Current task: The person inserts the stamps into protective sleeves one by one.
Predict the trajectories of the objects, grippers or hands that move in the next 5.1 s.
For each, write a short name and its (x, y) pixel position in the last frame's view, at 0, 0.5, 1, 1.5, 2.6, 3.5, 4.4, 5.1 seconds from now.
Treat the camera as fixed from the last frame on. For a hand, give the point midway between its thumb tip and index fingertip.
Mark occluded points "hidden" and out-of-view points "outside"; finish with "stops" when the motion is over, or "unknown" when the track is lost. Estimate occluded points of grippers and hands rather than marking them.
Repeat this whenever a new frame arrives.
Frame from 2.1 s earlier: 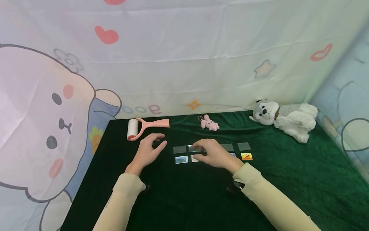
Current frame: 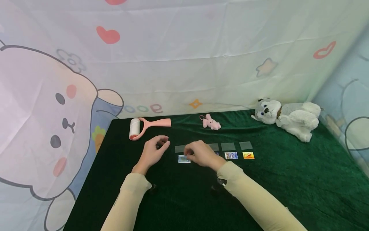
light blue picture stamp: (184, 159) (187, 158) (193, 153) (199, 150) (202, 150) (201, 148) stops
clear plastic stamp sleeve: (180, 149) (180, 149) (180, 149) (182, 148) (183, 148) (187, 149) stops
left hand: (168, 138) (170, 139) (173, 140) (177, 143) (180, 144) (183, 146) (185, 145) (186, 145)
right hand: (184, 154) (187, 153) (192, 147) (199, 145) (202, 145) (201, 143) stops

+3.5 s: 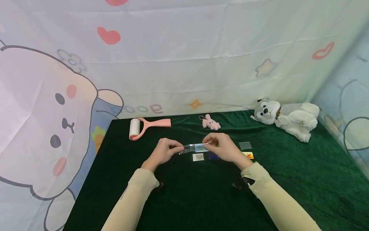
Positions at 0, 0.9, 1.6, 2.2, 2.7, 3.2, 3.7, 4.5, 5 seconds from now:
left hand: (183, 147) (184, 145) (186, 145) (188, 145) (191, 145) (194, 149) stops

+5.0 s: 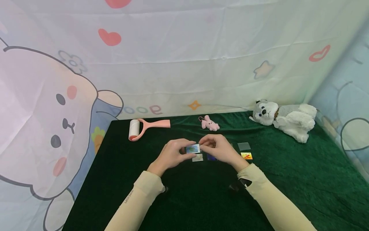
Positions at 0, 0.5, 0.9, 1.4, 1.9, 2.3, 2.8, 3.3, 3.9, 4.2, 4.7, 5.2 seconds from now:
light blue picture stamp: (193, 149) (193, 149) (193, 149) (195, 152) (193, 153) (186, 151) (182, 150) stops
clear plastic stamp sleeve: (192, 149) (192, 149) (192, 149) (195, 152) (193, 153) (186, 151) (182, 150) stops
left hand: (194, 147) (194, 148) (194, 147) (193, 147) (189, 148) (183, 147) (178, 147) (178, 148) (178, 148) (179, 147) (181, 141) (186, 139)

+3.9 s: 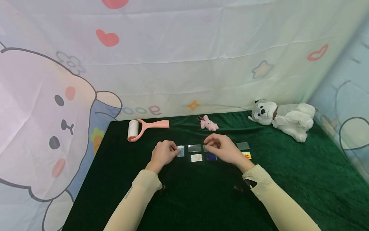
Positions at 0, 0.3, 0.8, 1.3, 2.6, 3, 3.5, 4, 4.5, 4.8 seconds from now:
cream white stamp: (197, 158) (197, 158) (197, 158) (197, 158) (196, 158) (197, 159) (197, 156) (205, 154) (206, 154) (208, 154)
left hand: (178, 148) (178, 147) (180, 141) (185, 140) (184, 141) (184, 141) (187, 142) (192, 143) stops
right hand: (203, 143) (203, 143) (204, 145) (200, 148) (196, 153) (196, 153) (197, 153) (202, 149) (205, 149) (206, 148)

